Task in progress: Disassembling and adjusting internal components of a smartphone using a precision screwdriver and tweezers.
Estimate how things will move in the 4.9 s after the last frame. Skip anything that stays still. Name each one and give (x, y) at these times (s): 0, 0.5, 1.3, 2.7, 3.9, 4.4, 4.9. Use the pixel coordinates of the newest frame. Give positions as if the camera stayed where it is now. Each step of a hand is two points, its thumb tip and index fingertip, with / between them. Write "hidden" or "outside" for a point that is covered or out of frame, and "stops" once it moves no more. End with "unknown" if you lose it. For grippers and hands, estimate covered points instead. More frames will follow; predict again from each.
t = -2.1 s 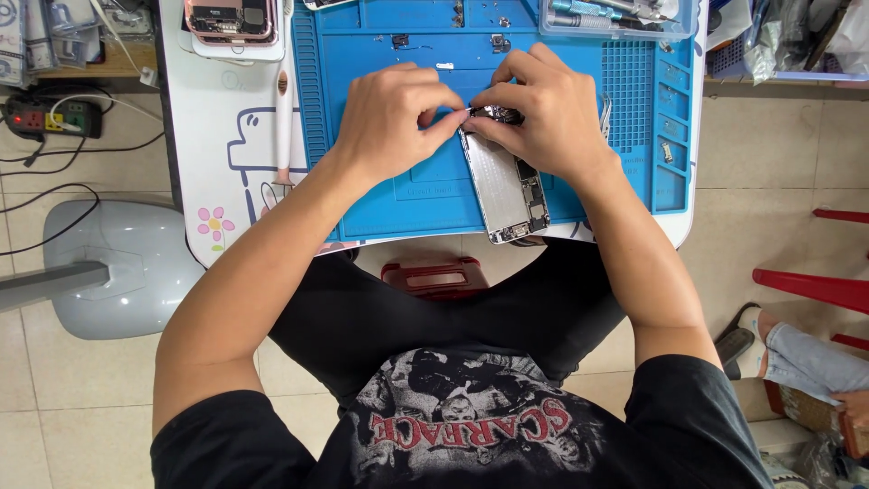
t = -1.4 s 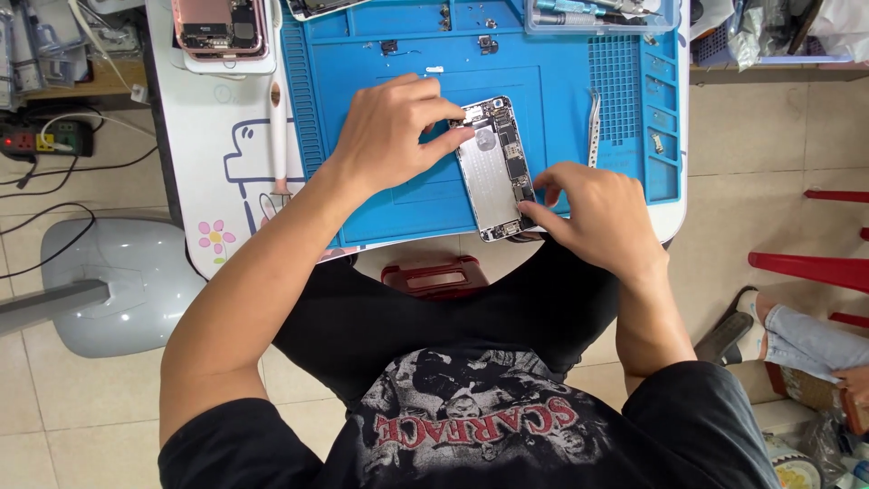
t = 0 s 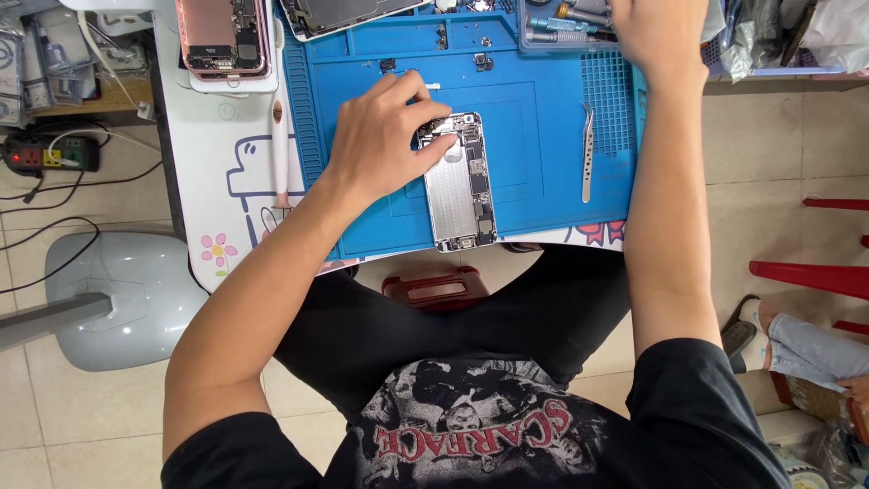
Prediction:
silver precision screwdriver: hidden hidden (533, 56) (546, 98) (533, 101) (530, 101) (547, 90)
left hand: (455, 133)/(449, 112) (458, 131)/(447, 114) (444, 104)/(439, 101) (461, 107)/(450, 110) (466, 114)/(447, 108) (466, 113)/(445, 108) (471, 129)/(446, 104)

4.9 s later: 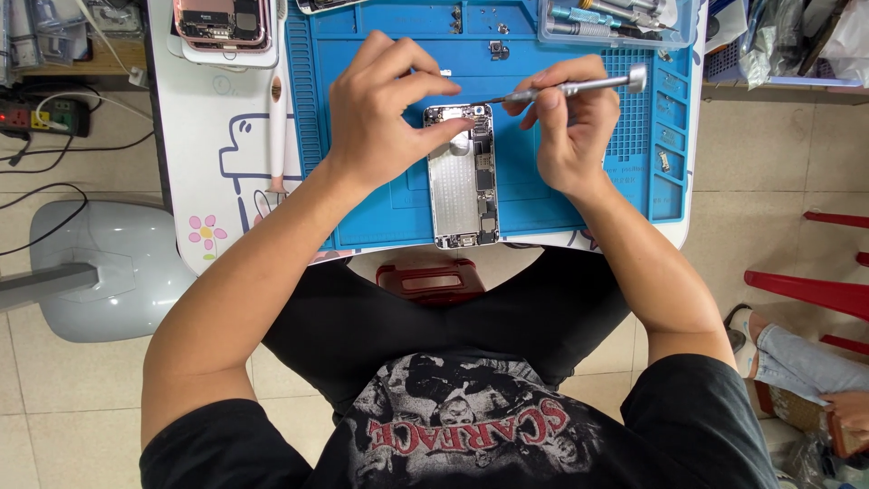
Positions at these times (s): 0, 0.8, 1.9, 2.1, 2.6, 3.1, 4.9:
silver precision screwdriver: (565, 88) (514, 92) (490, 91) (483, 93) (482, 85) (484, 93) hidden
left hand: (480, 125)/(455, 95) (465, 137)/(451, 119) (466, 138)/(460, 111) (467, 139)/(461, 112) (467, 141)/(459, 113) (444, 120)/(441, 123) (446, 110)/(435, 113)
right hand: (548, 91)/(540, 83) (491, 97)/(494, 104) (503, 88)/(502, 54) (494, 74)/(489, 57) (488, 78)/(480, 50) (492, 71)/(488, 53) outside/(716, 16)

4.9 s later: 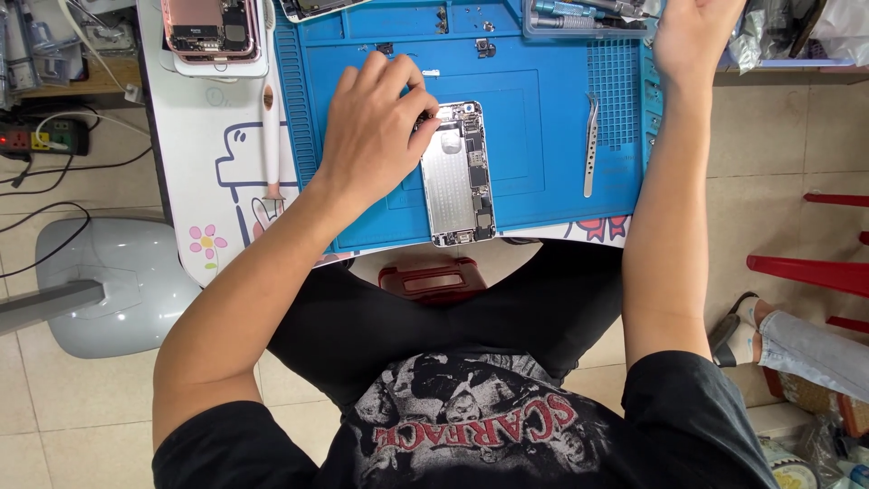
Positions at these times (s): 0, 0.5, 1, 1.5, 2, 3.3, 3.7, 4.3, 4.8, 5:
small black camera module: (486, 48) (486, 48) (486, 48) (484, 50) (486, 48) (470, 87) (459, 100) (499, 56) (535, 17) (521, 33)
left hand: (436, 109)/(425, 112) (436, 108)/(425, 117) (432, 116)/(427, 115) (429, 113)/(427, 115) (428, 111)/(424, 118) (454, 95)/(450, 81) (453, 95)/(450, 95) (433, 83)/(431, 90) (461, 45)/(455, 52) (456, 42)/(452, 44)

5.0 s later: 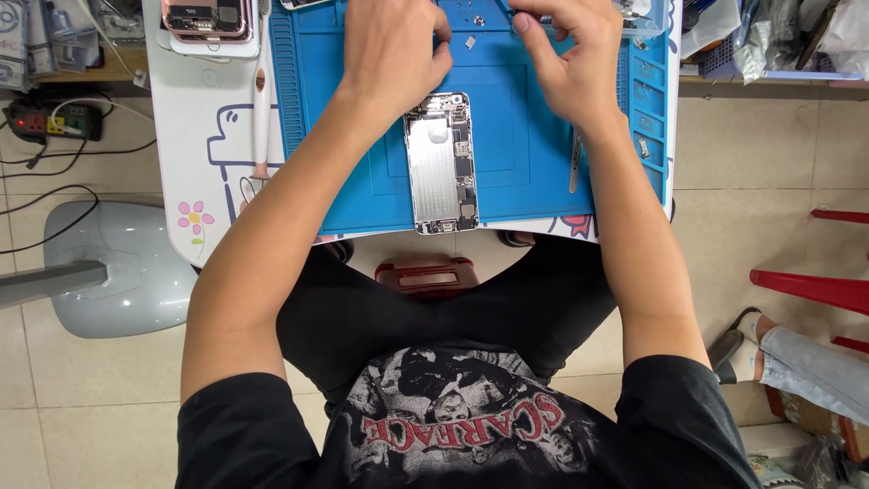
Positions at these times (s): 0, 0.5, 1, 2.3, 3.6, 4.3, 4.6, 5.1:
small black camera module: (507, 24) (476, 60) (459, 97) stops
left hand: (447, 34)/(443, 36) (439, 85)/(437, 75) (441, 117)/(440, 94) (438, 107)/(441, 105) (439, 113)/(439, 97) (438, 113)/(440, 97) (437, 108)/(449, 96) (448, 126)/(450, 106)
right hand: (521, 17)/(513, 1) (482, 56)/(483, 53) (463, 92)/(466, 94) (459, 83)/(462, 91) (458, 81)/(460, 91) (458, 86)/(462, 95) stops

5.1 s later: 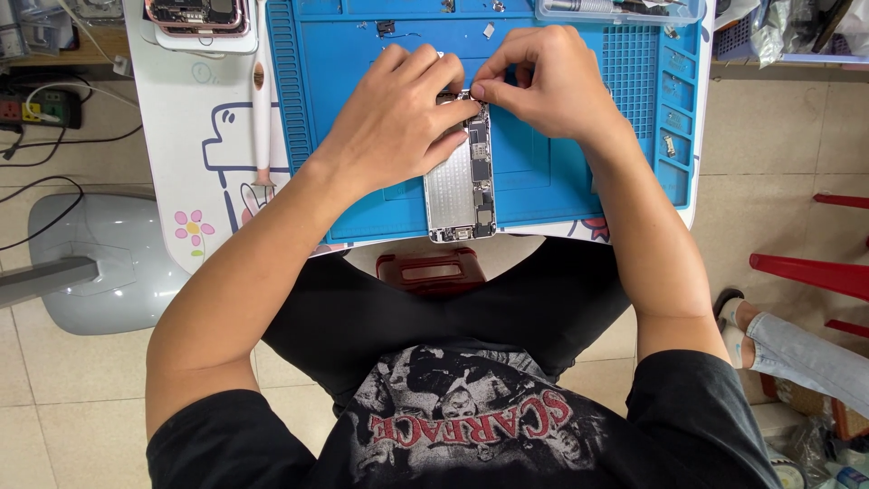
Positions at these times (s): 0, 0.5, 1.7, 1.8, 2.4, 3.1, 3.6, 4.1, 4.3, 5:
small silver metal bracket: (489, 30) (489, 30) (486, 36) (487, 32) (489, 42) (491, 54) (484, 88) (470, 96) stops
right hand: (471, 85)/(477, 90) (470, 84)/(476, 89) (488, 34)/(490, 39) (494, 32)/(495, 38) (500, 52)/(501, 54) (497, 52)/(497, 51) (489, 87)/(491, 88) (475, 92)/(475, 92) (475, 90)/(475, 95) (481, 86)/(480, 94)

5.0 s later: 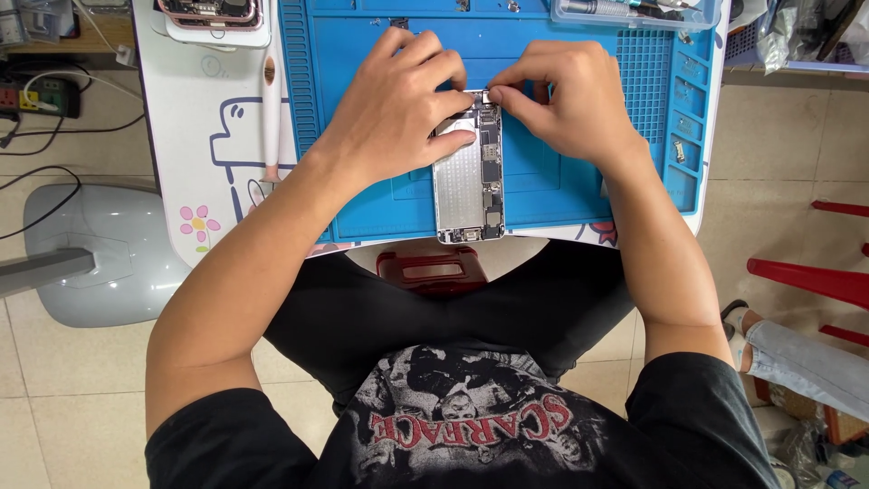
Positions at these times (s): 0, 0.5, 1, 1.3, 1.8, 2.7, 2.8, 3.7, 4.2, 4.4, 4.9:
curved metal tweezers: (618, 174) (618, 174) (618, 174) (618, 174) (618, 174) (605, 58) (613, 31) (637, 12) (618, 11) (618, 13) (606, 46)
left hand: (474, 135)/(467, 98) (472, 132)/(479, 97) (471, 129)/(476, 94) (469, 125)/(473, 92) (473, 117)/(477, 93) (471, 121)/(477, 96) (474, 117)/(479, 94) (486, 97)/(485, 98) (489, 98)/(484, 94) (492, 95)/(488, 80) (484, 69)/(484, 62)
right hand: (495, 87)/(493, 94) (499, 85)/(498, 91) (496, 87)/(498, 94) (495, 86)/(495, 93) (648, 140)/(591, 126) (567, 59)/(585, 55) (567, 30)/(580, 27) (565, 13)/(567, 21) (555, 15)/(553, 20) (553, 15)/(553, 19) (532, 53)/(527, 68)

